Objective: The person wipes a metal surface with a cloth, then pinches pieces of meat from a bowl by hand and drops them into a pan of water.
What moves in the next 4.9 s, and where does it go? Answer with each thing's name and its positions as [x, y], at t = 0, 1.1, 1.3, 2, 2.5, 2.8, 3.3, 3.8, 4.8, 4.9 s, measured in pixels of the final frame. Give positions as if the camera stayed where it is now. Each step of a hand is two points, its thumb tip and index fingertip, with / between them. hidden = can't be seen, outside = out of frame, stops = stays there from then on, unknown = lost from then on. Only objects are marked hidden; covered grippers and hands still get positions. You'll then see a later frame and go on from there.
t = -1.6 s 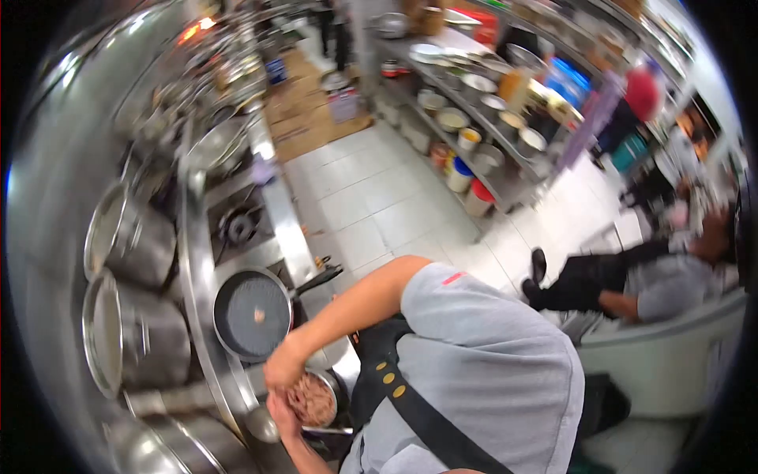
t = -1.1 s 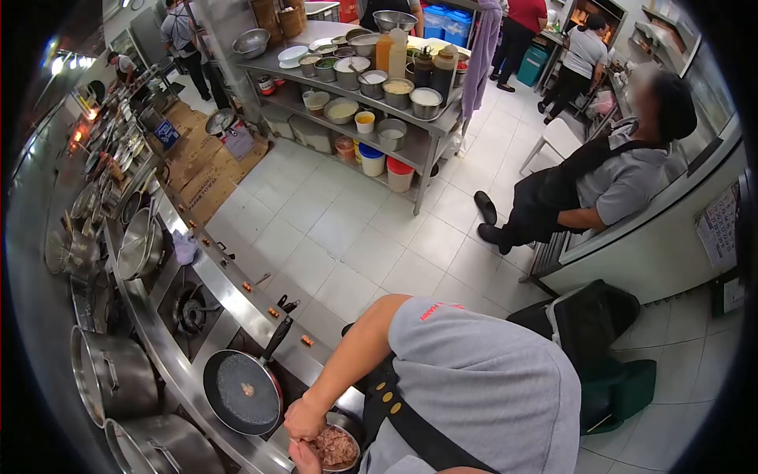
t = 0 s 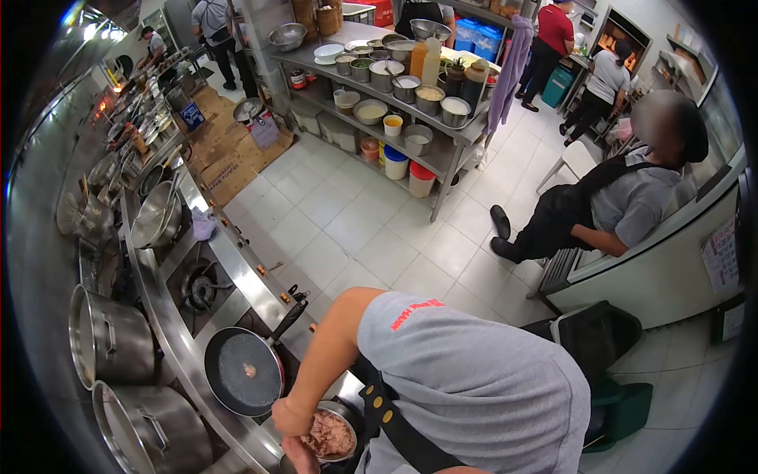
piece of raw pink meat: hidden [318, 445] [321, 438] [289, 435] [265, 432] [259, 426] [203, 341] [287, 438] [317, 444] [319, 442]
left hand: [293, 432]/[300, 436] [326, 444]/[332, 441] [320, 436]/[318, 430] [293, 436]/[299, 436] [272, 433]/[279, 433] [269, 428]/[274, 427] [301, 465]/[305, 464] [319, 463]/[311, 458] [315, 441]/[310, 438] [314, 441]/[309, 438]
right hand: [302, 431]/[297, 422] [323, 439]/[316, 433] [319, 432]/[314, 427] [290, 432]/[281, 423] [269, 425]/[258, 416] [260, 419]/[252, 411] [192, 332]/[205, 334] [287, 440]/[280, 438] [319, 446]/[305, 454] [317, 440]/[301, 449]

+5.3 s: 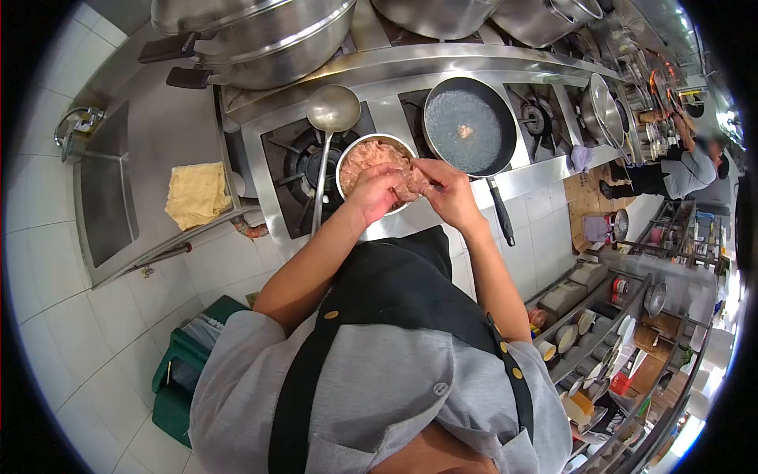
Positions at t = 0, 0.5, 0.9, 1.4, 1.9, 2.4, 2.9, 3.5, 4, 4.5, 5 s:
piece of raw pink meat: [413, 181] [438, 166] [431, 166] [494, 139] [463, 131] [456, 135] [448, 141] stops
piece of raw pink meat: hidden hidden hidden hidden hidden hidden hidden [384, 166] [397, 160] [427, 166] [481, 153]
left hand: [402, 174]/[406, 168] [408, 177]/[407, 172] [405, 175]/[404, 170] [373, 169]/[380, 161] [369, 190]/[375, 163] [318, 171]/[329, 170] [330, 160]/[357, 163] [357, 162]/[373, 151] [384, 170]/[390, 161] [384, 172]/[388, 168] [350, 172]/[357, 170]
right hand: [423, 185]/[417, 160] [447, 155]/[436, 150] [423, 159]/[425, 157] [498, 137]/[504, 124] [459, 130]/[460, 127] [425, 144]/[420, 135] [395, 188]/[390, 181] [397, 182]/[388, 171] [398, 168]/[398, 148] [438, 153]/[440, 146] [473, 145]/[475, 140]

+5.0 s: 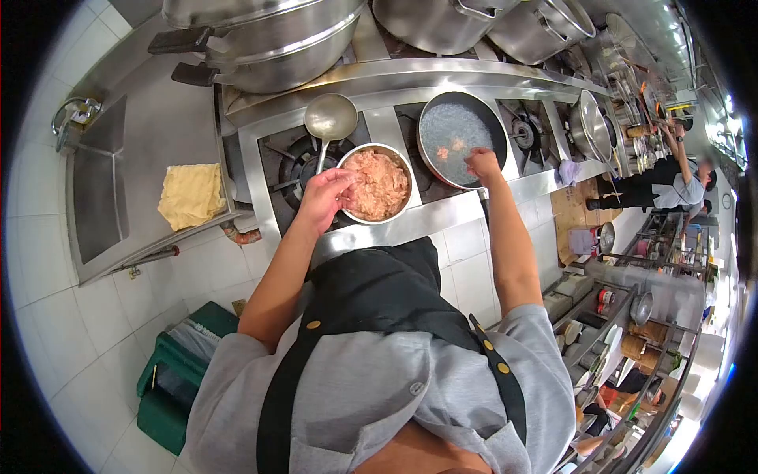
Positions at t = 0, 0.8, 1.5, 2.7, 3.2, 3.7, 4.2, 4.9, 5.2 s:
piece of raw pink meat: [473, 166] [457, 163] stops
left hand: [348, 179]/[355, 177] [345, 173]/[352, 172] [376, 160]/[387, 155] [330, 165]/[330, 161] [333, 157]/[351, 162] [373, 152]/[388, 150] [342, 147]/[350, 144] [348, 164]/[358, 157] [364, 176]/[368, 156]
right hand: [465, 157]/[467, 153] [388, 194]/[384, 182] [394, 177]/[389, 159] [353, 192]/[348, 179] [375, 168]/[372, 160] [380, 180]/[380, 164] [370, 178]/[371, 170] [384, 173]/[380, 168] [396, 173]/[392, 159]

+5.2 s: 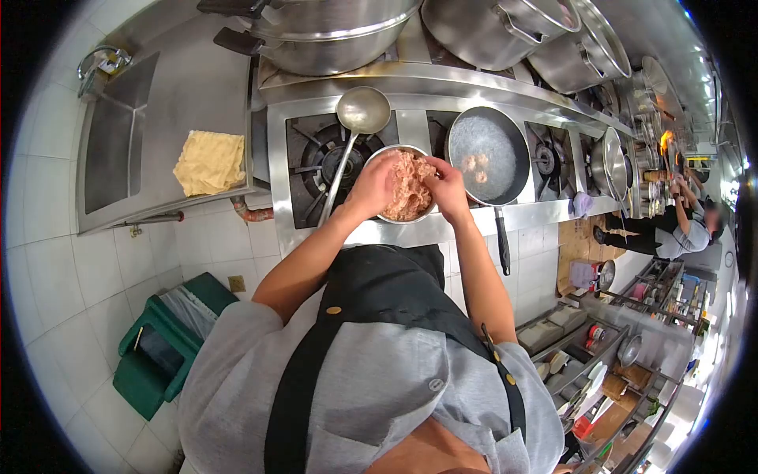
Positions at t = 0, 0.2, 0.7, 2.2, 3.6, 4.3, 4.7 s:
piece of raw pink meat: [417, 172] [395, 178] [408, 173] [472, 186] [415, 180] [436, 186] [428, 200]
left hand: [391, 174]/[398, 156] [382, 194]/[388, 170] [389, 161]/[402, 156] [377, 162]/[385, 158] [408, 176]/[413, 176] [380, 161]/[385, 159] [413, 187]/[416, 182]
right hand: [422, 177]/[420, 162] [395, 174]/[397, 159] [412, 174]/[408, 158] [473, 171]/[473, 171] [415, 182]/[417, 161] [447, 182]/[437, 174] [422, 208]/[430, 177]

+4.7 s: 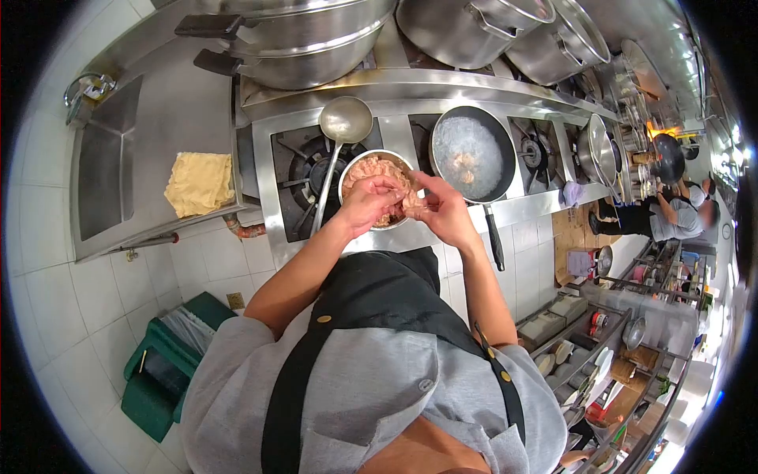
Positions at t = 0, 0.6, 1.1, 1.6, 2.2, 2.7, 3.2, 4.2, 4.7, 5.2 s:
piece of raw pink meat: [413, 204] [460, 149] stops
stringy piece of raw meat: hidden hidden hidden hidden [366, 167] [380, 171] [391, 188] [391, 189] [406, 196] [403, 185]
left hand: [399, 192]/[401, 187] [326, 174]/[329, 166] [333, 173]/[338, 165] [330, 172]/[336, 167] [324, 174]/[329, 170] [363, 170]/[373, 161] [381, 192]/[385, 185] [394, 202]/[395, 188] [388, 199]/[391, 196] [380, 192]/[384, 183]
right hand: [408, 212]/[414, 181] [458, 146]/[460, 134] [356, 174]/[370, 167] [363, 176]/[367, 170] [360, 171]/[366, 166] [384, 175]/[379, 164] [396, 195]/[398, 181] [402, 187]/[399, 178] [416, 175]/[409, 180] [419, 189]/[420, 179]

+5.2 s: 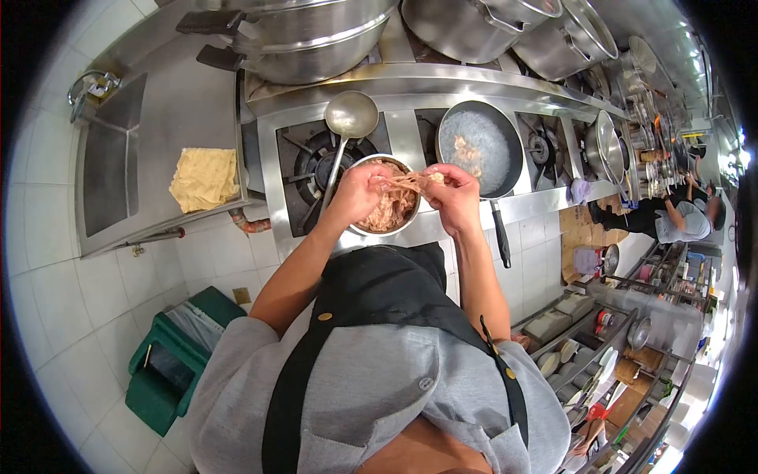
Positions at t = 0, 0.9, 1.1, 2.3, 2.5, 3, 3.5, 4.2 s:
stringy piece of raw meat: [409, 180] [407, 181] [404, 182] [383, 175] [378, 185] [377, 179] [420, 166] [394, 177]
left hand: [385, 187]/[389, 178] [394, 180]/[399, 194] [390, 178]/[397, 190] [375, 173]/[373, 179] [365, 183]/[361, 190] [372, 180]/[372, 187] [362, 191]/[361, 204] [389, 175]/[393, 168]
right hand: [424, 184]/[426, 174] [420, 192]/[417, 180] [417, 190]/[414, 182] [393, 191]/[391, 182] [395, 200]/[392, 191] [378, 182]/[380, 181] [426, 164]/[419, 173] [400, 188]/[392, 166]

